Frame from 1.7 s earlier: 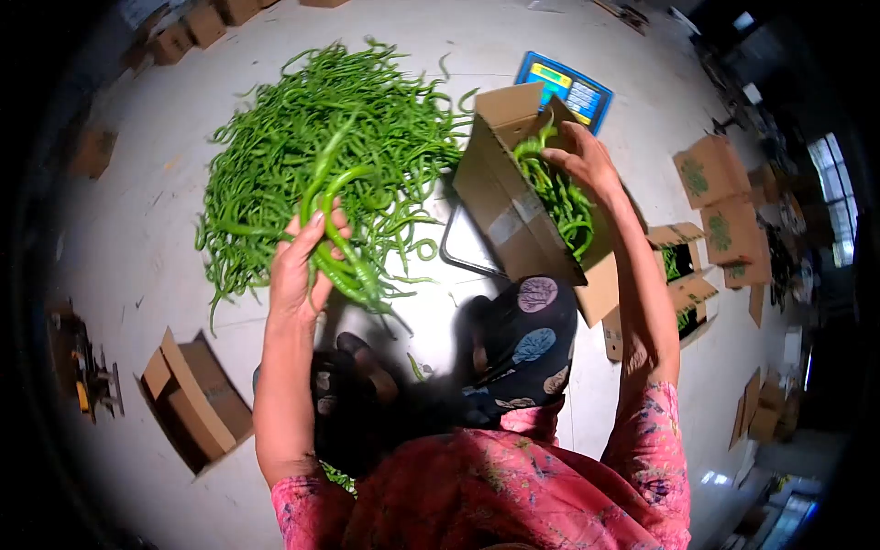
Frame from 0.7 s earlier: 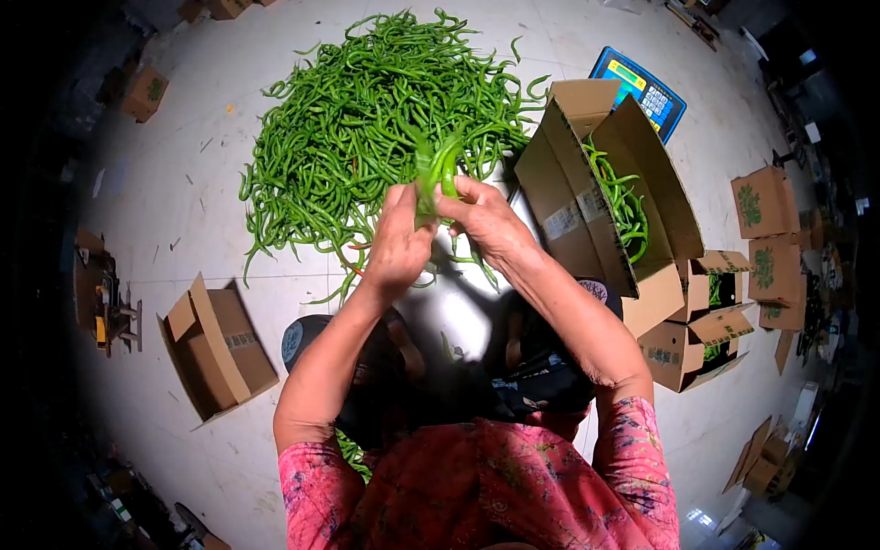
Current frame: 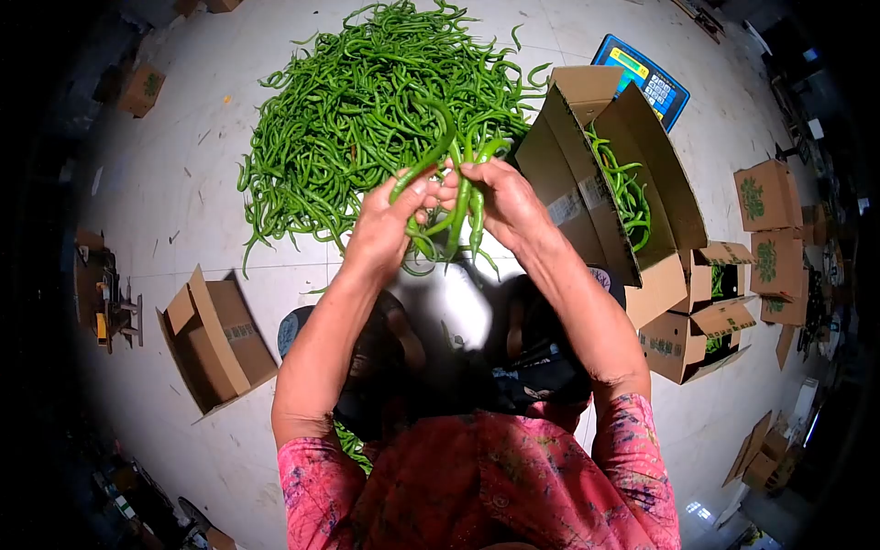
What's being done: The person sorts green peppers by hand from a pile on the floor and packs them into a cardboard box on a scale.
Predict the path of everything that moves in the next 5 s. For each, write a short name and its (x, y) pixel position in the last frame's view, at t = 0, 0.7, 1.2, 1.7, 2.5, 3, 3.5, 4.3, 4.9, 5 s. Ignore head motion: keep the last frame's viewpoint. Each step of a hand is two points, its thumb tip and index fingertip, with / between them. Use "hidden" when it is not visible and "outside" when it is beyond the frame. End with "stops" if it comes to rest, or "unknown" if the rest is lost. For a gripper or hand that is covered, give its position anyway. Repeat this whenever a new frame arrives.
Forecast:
bunch of green peppers: (457, 192) (449, 188) (450, 185) (434, 177) (452, 153) (669, 98) hidden hidden hidden hidden
left hand: (423, 184)/(432, 170) (360, 162)/(362, 147) (428, 188)/(436, 180) (440, 198)/(441, 172) (430, 153)/(455, 138) (662, 123)/(668, 88) (658, 205)/(669, 179) (358, 248)/(357, 239) (405, 212)/(397, 199) (394, 203)/(387, 198)
right hand: (463, 160)/(449, 164) (434, 186)/(429, 181) (446, 172)/(438, 159) (421, 189)/(427, 170) (460, 318)/(458, 308) (479, 320)/(472, 298) (464, 319)/(469, 299) (462, 331)/(449, 306) (469, 320)/(460, 291) (473, 314)/(462, 288)

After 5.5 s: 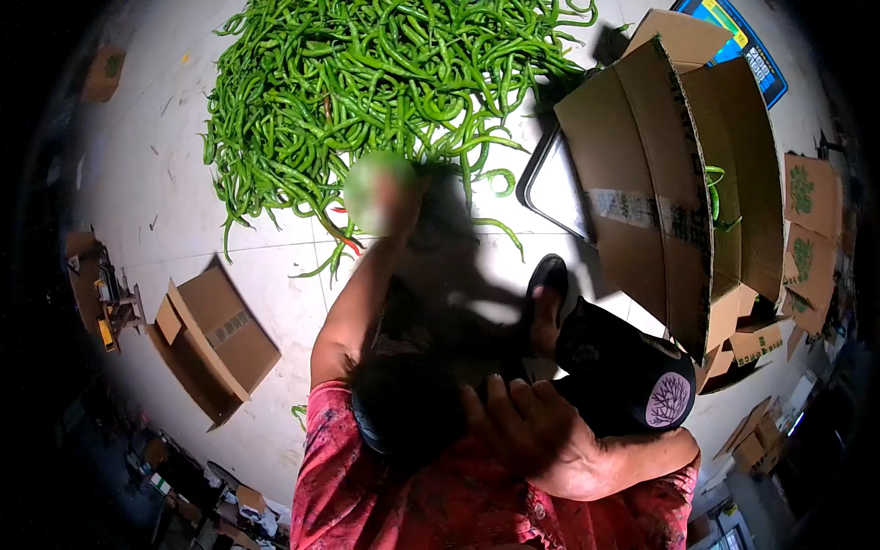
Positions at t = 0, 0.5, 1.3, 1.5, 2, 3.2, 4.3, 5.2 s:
large bunch of green peppers: hidden hidden hidden hidden (359, 181) (227, 429) (172, 328) (224, 340)
bunch of curled green peppers: hidden hidden hidden hidden hidden (430, 379) (469, 361) (358, 467)
left hand: (422, 178)/(393, 162) (407, 177)/(399, 171) (443, 180)/(415, 157) (433, 176)/(414, 164) (379, 170)/(347, 139) (128, 396)/(149, 345) (104, 300)/(116, 245) (129, 292)/(160, 223)
right hand: (498, 432)/(478, 390) (508, 428)/(482, 394) (502, 438)/(481, 394) (504, 426)/(479, 394) (482, 437)/(472, 397) (449, 418)/(464, 405) (458, 373)/(431, 353) (345, 505)/(316, 454)

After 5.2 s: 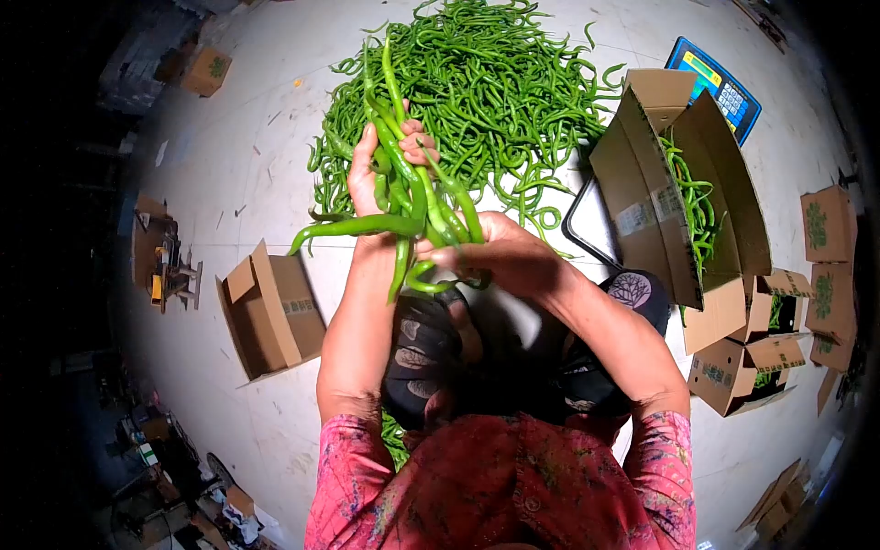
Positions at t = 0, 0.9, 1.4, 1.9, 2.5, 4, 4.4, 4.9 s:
large bunch of green peppers: (399, 172) (348, 172) (399, 165) (418, 165) (439, 168) (378, 155) (360, 154) (456, 172)
bunch of curled green peppers: (457, 241) (561, 175) (691, 135) hidden hidden hidden hidden hidden
bunch of long green peppers: hidden hidden hidden hidden hidden (498, 242) (522, 194) (511, 194)
left hand: (367, 124)/(404, 105) (318, 134)/(341, 116) (383, 125)/(409, 110) (406, 123)/(432, 110) (432, 140)/(451, 118) (364, 131)/(375, 101) (344, 131)/(352, 107) (463, 163)/(476, 151)
right hand: (441, 258)/(423, 250) (569, 176)/(532, 152) (683, 139)/(662, 106) (664, 182)/(669, 152) (468, 215)/(474, 213) (480, 252)/(481, 247) (505, 196)/(501, 192) (488, 197)/(486, 179)

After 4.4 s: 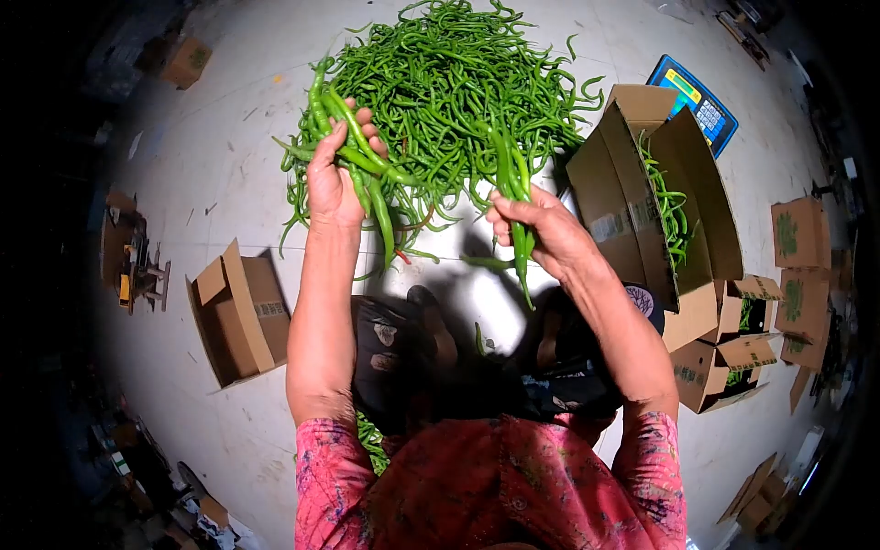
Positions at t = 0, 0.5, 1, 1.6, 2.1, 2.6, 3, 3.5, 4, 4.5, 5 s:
large bunch of green peppers: (353, 151) (450, 175) (439, 175) (437, 179) (453, 180) (374, 163) (406, 173) (438, 173) (477, 175) (507, 180) (534, 200)
bunch of long green peppers: (514, 199) (506, 198) (505, 195) (550, 173) (551, 181) (574, 166) (579, 159) (663, 167) (780, 187) (692, 213) hidden
left hand: (339, 126)/(348, 103) (459, 166)/(470, 155) (462, 164)/(458, 148) (452, 167)/(461, 146) (485, 179)/(483, 168) (369, 142)/(403, 128) (425, 157)/(442, 150) (463, 165)/(471, 159) (507, 174)/(508, 165) (535, 180)/(539, 172) (545, 202)/(553, 186)
right hand: (498, 200)/(493, 196) (483, 201)/(479, 183) (481, 206)/(476, 174) (542, 178)/(523, 150) (525, 170)/(515, 154) (564, 144)/(559, 131) (590, 139)/(568, 117) (677, 151)/(648, 145) (777, 175)/(767, 141) (576, 212)/(578, 174) (564, 156)/(529, 165)

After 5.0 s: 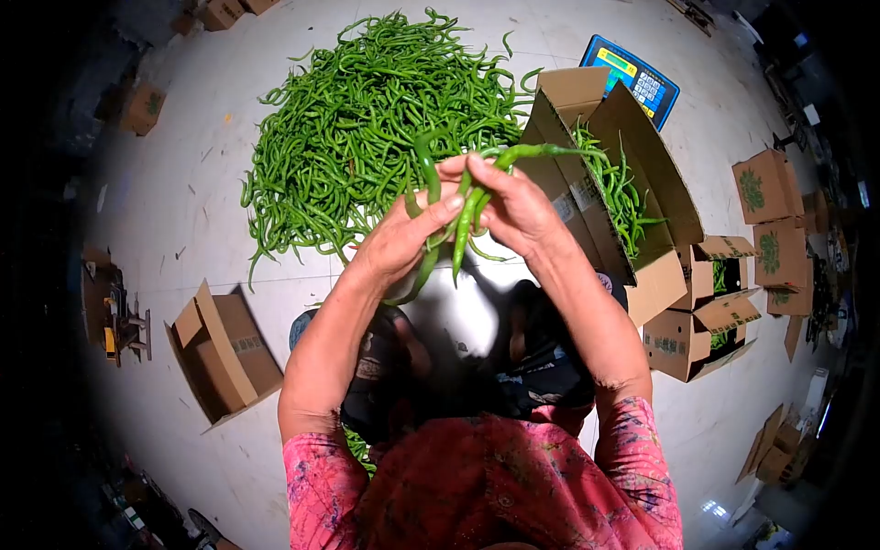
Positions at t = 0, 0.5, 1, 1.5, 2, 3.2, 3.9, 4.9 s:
large bunch of green peppers: (454, 199) (477, 174) (515, 161) (438, 200) (426, 190) (406, 184) (424, 161) hidden
left hand: (461, 200)/(473, 183) (473, 228)/(467, 228) (422, 172)/(445, 171) (356, 150)/(397, 144) (384, 164)/(405, 162) (402, 181)/(412, 153) (438, 170)/(423, 144) (642, 177)/(644, 161)
right hand: (476, 152)/(446, 167) (454, 192)/(453, 187) (495, 154)/(483, 150) (425, 229)/(416, 195) (454, 205)/(450, 189) (483, 152)/(438, 163) (469, 239)/(470, 235) (494, 298)/(504, 275)

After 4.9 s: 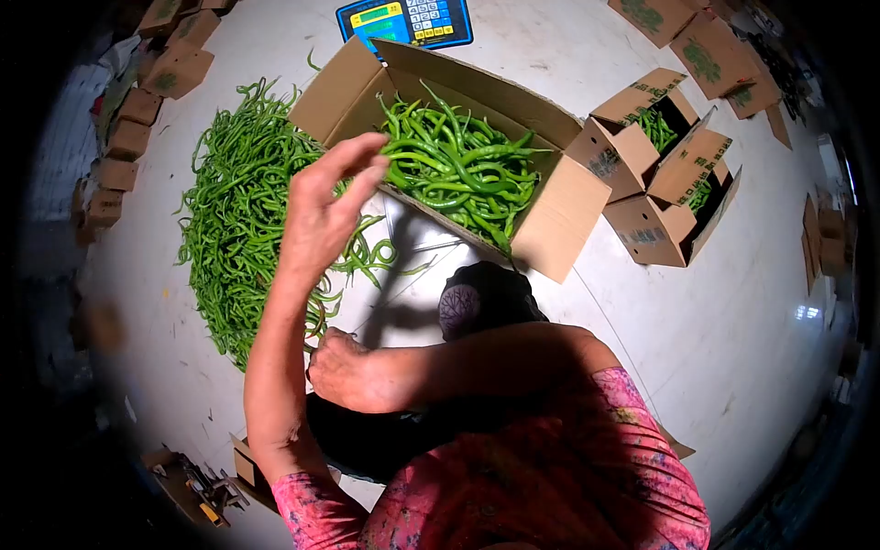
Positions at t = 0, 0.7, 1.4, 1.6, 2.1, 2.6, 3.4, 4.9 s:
left hand: (383, 171)/(383, 142) (348, 169)/(348, 147) (409, 173)/(422, 174) (417, 166)/(425, 167) (418, 158)/(421, 159) (399, 124)/(389, 136) (378, 295)/(374, 261) (250, 339)/(240, 348)
right hand: (341, 389)/(336, 366) (346, 420)/(329, 392) (376, 434)/(347, 408) (381, 425)/(352, 398) (384, 409)/(356, 387) (364, 427)/(333, 397) (335, 382)/(316, 367) (325, 368)/(302, 353)

